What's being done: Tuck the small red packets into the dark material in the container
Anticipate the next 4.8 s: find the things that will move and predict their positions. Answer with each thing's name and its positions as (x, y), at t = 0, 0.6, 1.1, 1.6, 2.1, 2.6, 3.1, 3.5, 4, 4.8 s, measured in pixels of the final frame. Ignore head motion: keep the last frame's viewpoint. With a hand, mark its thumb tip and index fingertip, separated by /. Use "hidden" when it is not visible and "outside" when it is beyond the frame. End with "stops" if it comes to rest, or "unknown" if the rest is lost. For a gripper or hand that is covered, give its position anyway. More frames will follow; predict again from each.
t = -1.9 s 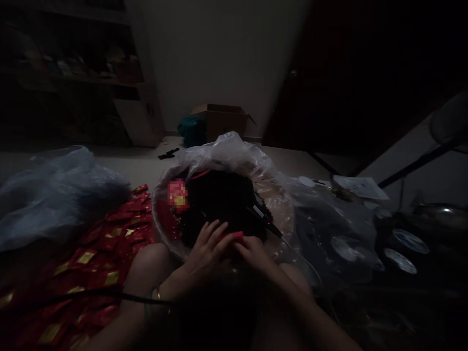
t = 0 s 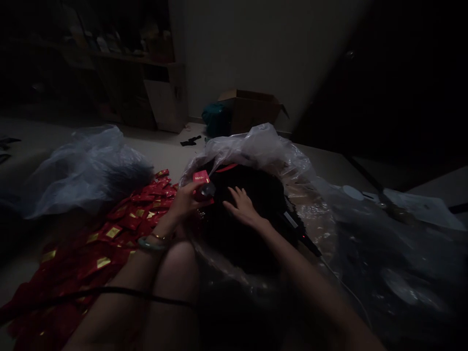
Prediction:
red foil packet with gold label: (203, 195) (200, 194) (215, 200) (237, 206) (239, 207) (239, 208) (240, 206) (241, 214) (252, 224) (270, 218)
left hand: (208, 200)/(206, 185) (208, 199)/(206, 184) (217, 209)/(220, 195) (237, 217)/(241, 201) (239, 218)/(241, 203) (238, 218)/(240, 203) (240, 217)/(242, 199) (242, 223)/(240, 212) (264, 219)/(261, 215) (274, 243)/(267, 224)
right hand: (222, 200)/(227, 189) (213, 249)/(202, 228) (244, 242)/(232, 232) (267, 211)/(263, 200) (253, 208)/(246, 195) (253, 210)/(244, 193) (244, 211)/(238, 191) (247, 211)/(242, 215) (261, 211)/(258, 215) (285, 203)/(282, 198)

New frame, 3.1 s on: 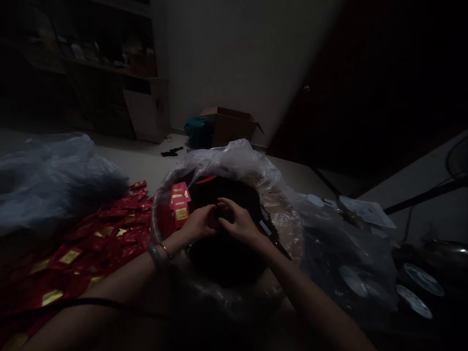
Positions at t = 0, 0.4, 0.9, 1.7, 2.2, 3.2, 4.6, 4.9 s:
red foil packet with gold label: (216, 217) (217, 226) (226, 235) (242, 228) (247, 232) (240, 247) (239, 253) (237, 255)
left hand: (217, 229)/(219, 211) (218, 235)/(217, 223) (237, 229)/(235, 225) (245, 252)/(241, 234) (236, 254)/(238, 244) (247, 235)/(245, 229) (251, 261)/(246, 243) (250, 257)/(246, 240)
right hand: (219, 223)/(214, 203) (223, 223)/(219, 226) (234, 222)/(232, 226) (255, 213)/(253, 208) (258, 219)/(264, 228) (241, 227)/(241, 226) (247, 263)/(249, 252) (248, 262)/(248, 250)

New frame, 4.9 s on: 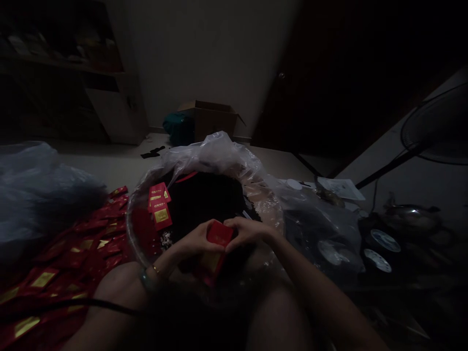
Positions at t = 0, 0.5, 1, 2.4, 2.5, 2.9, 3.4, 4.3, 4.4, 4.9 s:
red foil packet with gold label: (214, 250) (215, 241) (214, 235) (214, 242) (215, 243) (215, 239) (217, 240) (214, 240) (214, 240) (216, 248)
black corded handheld heat sealer: hidden (253, 224) (253, 224) hidden hidden hidden hidden (250, 220) (250, 217) (231, 232)
left hand: (226, 249)/(223, 233) (224, 234)/(222, 228) (222, 240)/(219, 222) (225, 234)/(221, 226) (225, 240)/(222, 232) (226, 242)/(222, 233) (223, 228)/(223, 231) (228, 239)/(222, 235) (228, 239)/(222, 235) (229, 247)/(229, 239)
right hand: (224, 254)/(225, 243) (223, 246)/(222, 237) (231, 212)/(236, 207) (218, 221)/(222, 223) (219, 221)/(222, 223) (214, 227)/(215, 227) (221, 225)/(223, 225) (247, 229)/(249, 218) (248, 225)/(249, 215) (227, 240)/(223, 229)

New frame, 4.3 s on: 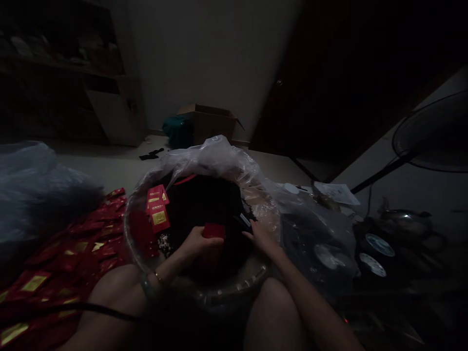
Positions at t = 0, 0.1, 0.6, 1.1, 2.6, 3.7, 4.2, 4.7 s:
red foil packet with gold label: (212, 243) (212, 243) (213, 251) (215, 252) (211, 252) (211, 249) (196, 207) hidden
red foil packet with gold label: (159, 215) (159, 215) (159, 215) (159, 215) (159, 215) (159, 215) (159, 215) (160, 203)
black corded handheld heat sealer: (247, 223) (248, 220) (229, 235) (230, 233) (227, 233) (259, 240) stops
left hand: (225, 242)/(220, 238) (225, 242)/(220, 238) (226, 250)/(226, 242) (225, 254)/(224, 245) (218, 229)/(220, 228) (215, 226)/(213, 238) (180, 220)/(175, 222) (170, 207)/(169, 200)
right hand: (244, 232)/(247, 222) (245, 229)/(246, 219) (224, 243)/(220, 233) (227, 239)/(224, 231) (225, 239)/(222, 234) (217, 230)/(219, 234) (208, 190)/(210, 192) (199, 203)/(199, 198)

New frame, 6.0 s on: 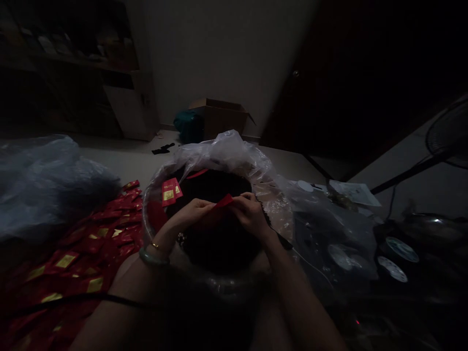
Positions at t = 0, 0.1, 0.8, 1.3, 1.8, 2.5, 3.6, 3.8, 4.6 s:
red foil packet with gold label: (222, 207) (218, 209) (227, 216) (226, 210) (218, 218) (193, 214) (202, 212) (203, 213) (194, 226)
left hand: (222, 204)/(222, 216) (222, 209)/(219, 217) (222, 209)/(224, 211) (220, 216)/(226, 200) (210, 221)/(215, 211) (195, 217)/(196, 210) (199, 224)/(205, 216) (199, 222)/(205, 215) (198, 225)/(200, 211)
right hand: (229, 206)/(225, 205) (226, 209)/(221, 209) (217, 218)/(224, 229) (229, 202)/(223, 211) (220, 207)/(211, 220) (202, 265)/(200, 223) (215, 194)/(211, 198) (216, 201)/(211, 198) (199, 223)/(200, 222)

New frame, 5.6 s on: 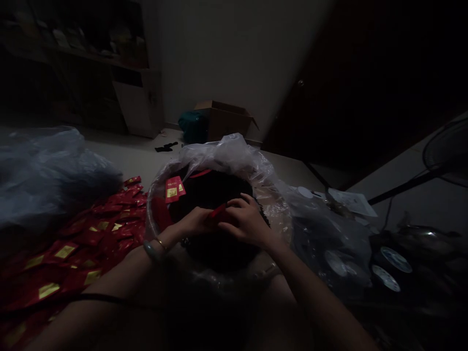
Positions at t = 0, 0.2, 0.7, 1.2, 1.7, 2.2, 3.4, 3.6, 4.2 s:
red foil packet with gold label: (216, 215) (222, 216) (218, 215) (218, 219) (216, 230) (218, 220) (224, 228) (225, 230) (228, 238)
black corded handheld heat sealer: hidden hidden hidden hidden hidden hidden (259, 227) (263, 221) (237, 223)
left hand: (217, 229)/(217, 225) (217, 238)/(224, 228) (227, 228)/(227, 221) (228, 232)/(227, 220) (225, 211)/(224, 212) (221, 204)/(219, 207) (237, 229)/(232, 225) (237, 232)/(233, 227) (238, 239)/(238, 231)
right hand: (218, 223)/(220, 221) (213, 220)/(230, 227) (223, 219)/(225, 225) (223, 225)/(226, 226) (224, 220)/(226, 225) (223, 215)/(221, 215) (259, 232)/(258, 219) (260, 226)/(259, 217) (236, 228)/(231, 221)

